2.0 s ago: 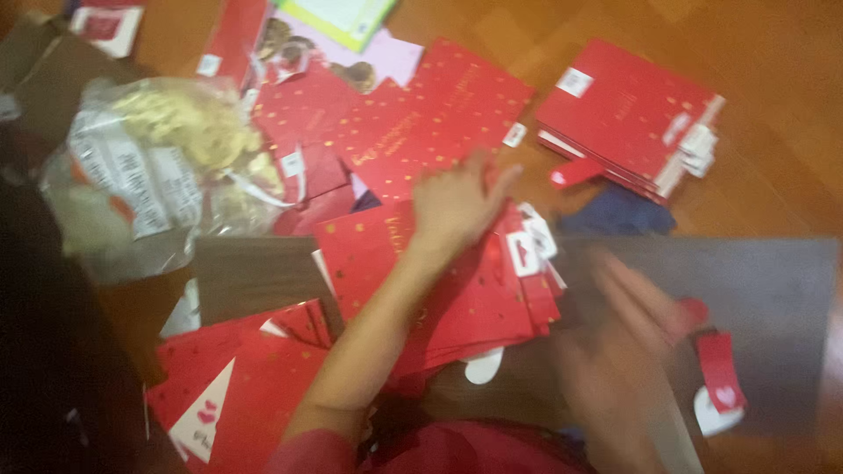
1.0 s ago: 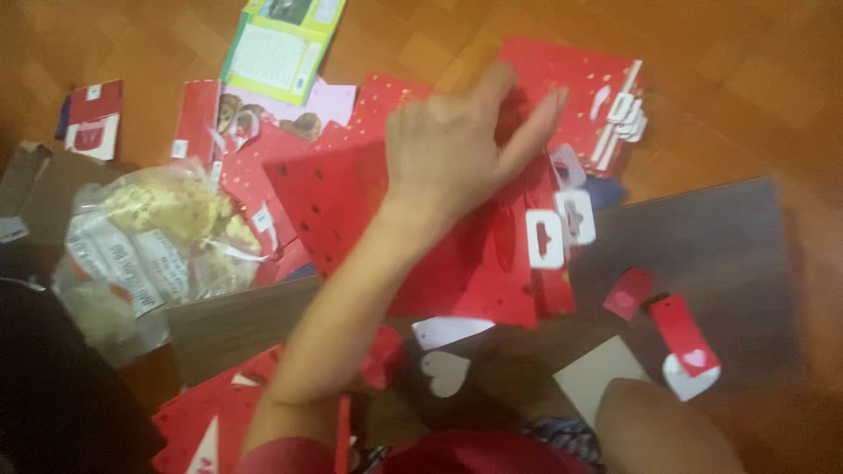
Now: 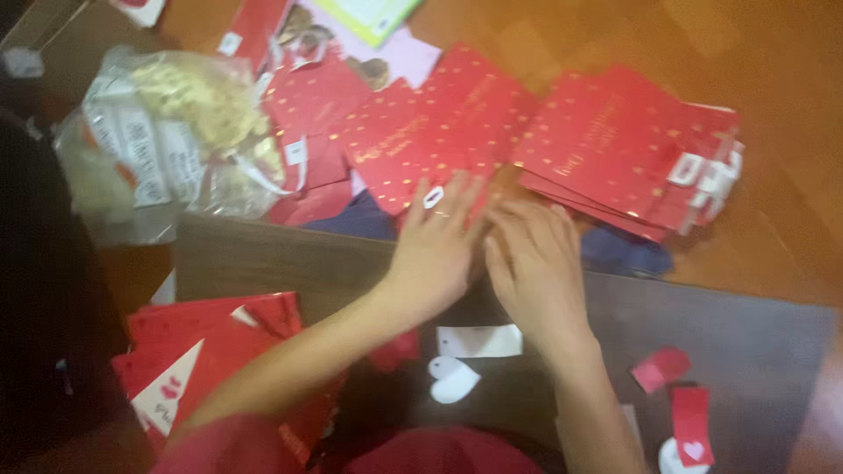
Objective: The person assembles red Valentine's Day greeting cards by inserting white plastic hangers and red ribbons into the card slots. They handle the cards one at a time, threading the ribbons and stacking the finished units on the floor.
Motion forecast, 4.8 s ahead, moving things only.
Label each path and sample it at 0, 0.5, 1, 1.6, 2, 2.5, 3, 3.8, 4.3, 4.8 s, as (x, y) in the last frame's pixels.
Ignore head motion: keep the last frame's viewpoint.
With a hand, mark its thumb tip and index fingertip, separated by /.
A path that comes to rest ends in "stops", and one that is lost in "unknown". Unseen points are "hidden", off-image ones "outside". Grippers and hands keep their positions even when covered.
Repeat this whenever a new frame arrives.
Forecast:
pair of red gift bags with gold hearts: (402, 147) (388, 140) (403, 148) (417, 162) (414, 274) (420, 275) (417, 274) (415, 280) (424, 270) (431, 249)
red gift bag with gold hearts: (477, 103) (477, 103) (477, 103) (477, 103) (477, 103) (477, 82) (462, 89) (426, 228) (432, 238) (439, 229)
left hand: (477, 249)/(487, 196) (443, 237)/(431, 211) (446, 235)/(436, 216) (448, 264)/(443, 255) (474, 242)/(453, 174) (472, 235)/(456, 193) (471, 239)/(454, 175) (478, 219)/(459, 153) (451, 203)/(430, 144) (479, 228)/(494, 175)
right hand: (492, 238)/(496, 208) (422, 183)/(458, 146) (443, 154)/(465, 145) (521, 84)/(526, 46) (457, 165)/(447, 163) (472, 157)/(481, 102) (490, 93)/(478, 81) (452, 344)/(444, 299) (443, 343)/(460, 280) (551, 269)/(590, 222)

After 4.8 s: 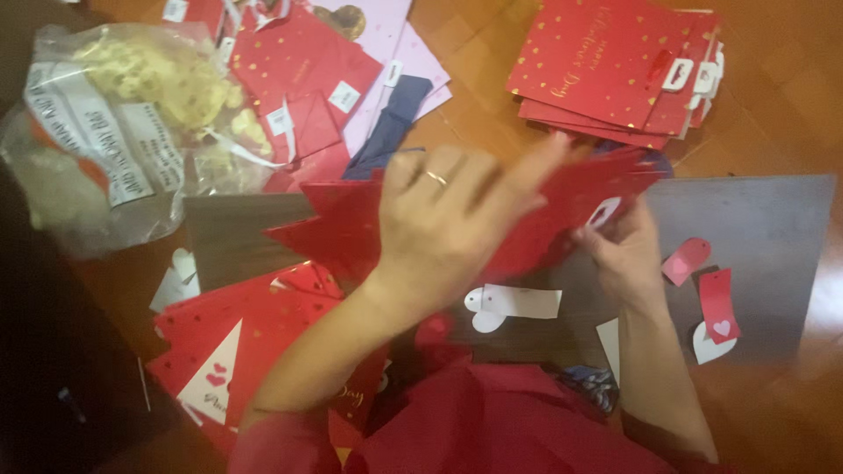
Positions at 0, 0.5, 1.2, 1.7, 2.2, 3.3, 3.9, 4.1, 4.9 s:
pair of red gift bags with gold hearts: (461, 230) (429, 291) (371, 382) (279, 412) (308, 388) hidden hidden hidden hidden
red gift bag with gold hearts: (468, 208) (430, 291) (340, 402) (252, 432) (283, 407) hidden hidden hidden hidden
large stack of red gift bags: (257, 353) (257, 353) (257, 353) (257, 353) (293, 376) (351, 257) (369, 307) (359, 327) (458, 255)
left hand: (532, 195)/(552, 135) (514, 311)/(558, 293) (401, 448)/(415, 437) (260, 377)/(228, 354) (323, 386)/(231, 345) (315, 357)/(247, 296) (386, 334)/(383, 290) (418, 333)/(427, 289) (449, 321)/(420, 297)
right hand: (577, 228)/(606, 175) (542, 275)/(536, 256) (480, 328)/(468, 306) (318, 353)/(308, 333) (352, 338)/(344, 311) (484, 267)/(487, 255) (459, 299)/(484, 207) (457, 301)/(479, 229) (562, 248)/(588, 218)

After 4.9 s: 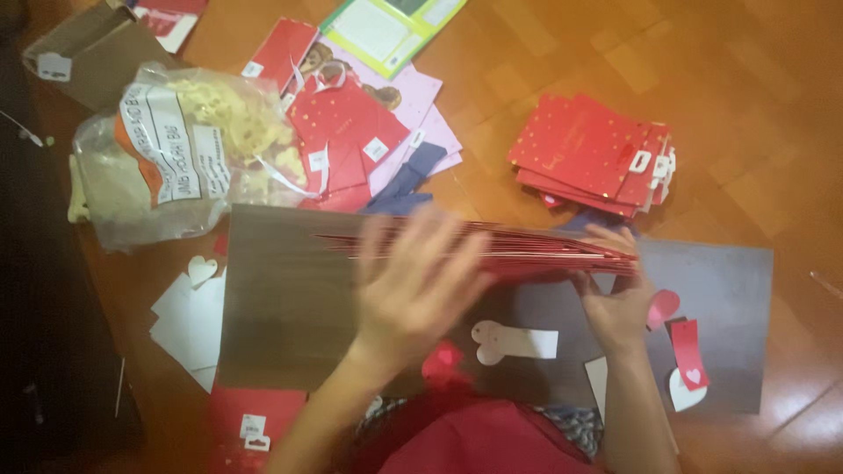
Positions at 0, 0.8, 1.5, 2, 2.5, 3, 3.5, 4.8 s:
large stack of red gift bags: (481, 253) (492, 267) (497, 271) (471, 282) (474, 253) (463, 239) (459, 235) (472, 236)
left hand: (484, 273)/(473, 237) (458, 295)/(408, 255) (461, 252)/(402, 186) (488, 243)/(479, 205) (491, 206)/(483, 177) (478, 181)/(472, 156) (476, 176)/(471, 148) (523, 226)/(519, 189)
right hand: (562, 263)/(585, 237) (540, 285)/(595, 235) (536, 252)/(546, 202) (494, 210)/(507, 225) (500, 182)/(514, 191) (488, 163)/(502, 177) (484, 161)/(490, 170) (547, 192)/(537, 143)

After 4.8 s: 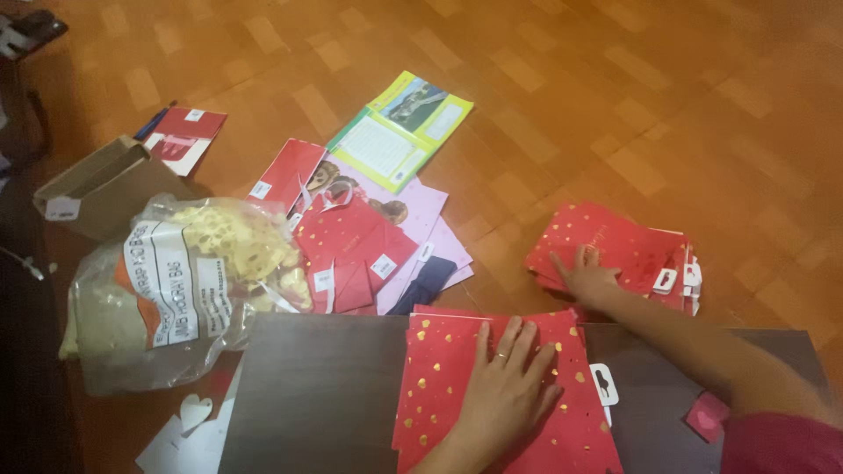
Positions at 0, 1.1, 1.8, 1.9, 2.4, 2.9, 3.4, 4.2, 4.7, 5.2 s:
small stack of red gift bags: (613, 257) (499, 366) stops
red Valentine's gift bag with ribbon and white hanger: hidden (495, 382) (499, 395) (505, 397) (494, 398) (481, 382) (482, 368) (484, 369) (482, 371) (481, 386)
left hand: (558, 387)/(548, 344) (534, 427)/(536, 395) (555, 429)/(540, 367) (552, 433)/(546, 373) (543, 421)/(540, 374) (533, 410)/(526, 368) (520, 399)/(520, 364) (511, 394)/(510, 360) stops
right hand: (570, 301)/(553, 249) outside/(477, 458) (622, 421)/(624, 387) (617, 419)/(618, 390) (583, 402)/(590, 384) (566, 402)/(566, 379) (562, 392)/(564, 377) (544, 410)/(545, 368) (542, 393)/(536, 374) (540, 395)/(537, 377)

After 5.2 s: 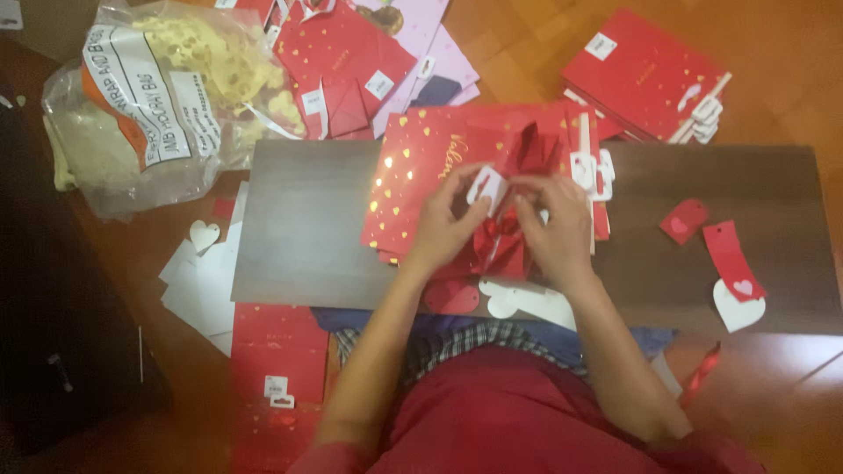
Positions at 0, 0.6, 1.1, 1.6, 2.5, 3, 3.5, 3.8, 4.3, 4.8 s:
red Valentine's gift bag with ribbon and white hanger: (454, 191) (446, 195) (446, 176) (444, 166) (451, 174) (441, 166) (446, 167) (450, 173) (447, 177) (438, 171)
left hand: (487, 200)/(486, 166) (477, 206)/(477, 172) (478, 186)/(475, 162) (471, 180)/(467, 146) (472, 195)/(466, 166) (482, 176)/(474, 147) (518, 170)/(502, 157) (514, 159)/(510, 160) (522, 165)/(510, 166) (535, 252)/(513, 162)
right hand: (514, 198)/(512, 180) (543, 203)/(521, 189) (524, 196)/(522, 183) (562, 126)/(561, 105) (606, 103)/(602, 90) (532, 184)/(529, 166) (570, 153)/(575, 120) (533, 185)/(533, 142) (529, 195)/(539, 151) (549, 171)/(551, 137)

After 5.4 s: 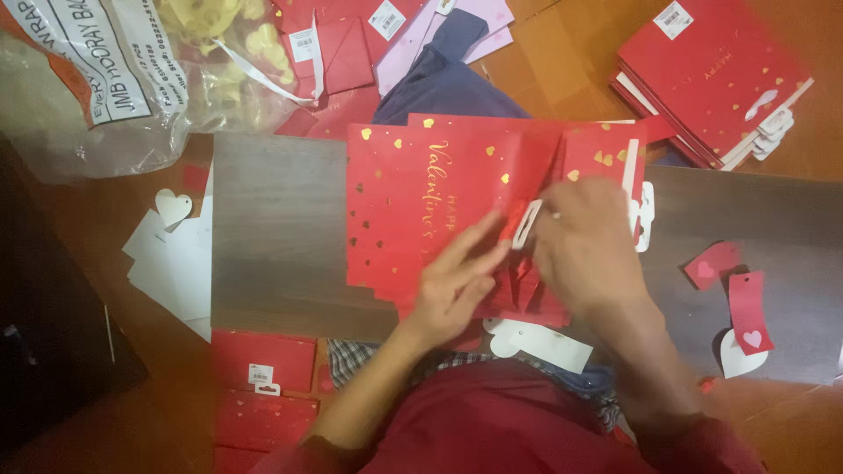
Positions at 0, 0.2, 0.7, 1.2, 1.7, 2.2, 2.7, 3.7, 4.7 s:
red Valentine's gift bag with ribbon and white hanger: (448, 215) (439, 215) (447, 221) (417, 235) (482, 214) (472, 214) (467, 205) stops
left hand: (492, 278)/(502, 241) (505, 327)/(515, 277) (507, 362)/(507, 311) (611, 273)/(621, 223) (533, 225)/(538, 214) (560, 226)/(537, 218) (547, 243)/(540, 212) (530, 220)/(542, 186) (557, 198)/(550, 177)
right hand: (544, 234)/(539, 225) (523, 278)/(512, 263) (577, 246)/(587, 208) (557, 258)/(582, 238) (582, 232)/(620, 183) (574, 233)/(597, 194) (570, 238)/(592, 195) (572, 238)/(595, 196) (564, 237)/(578, 197)

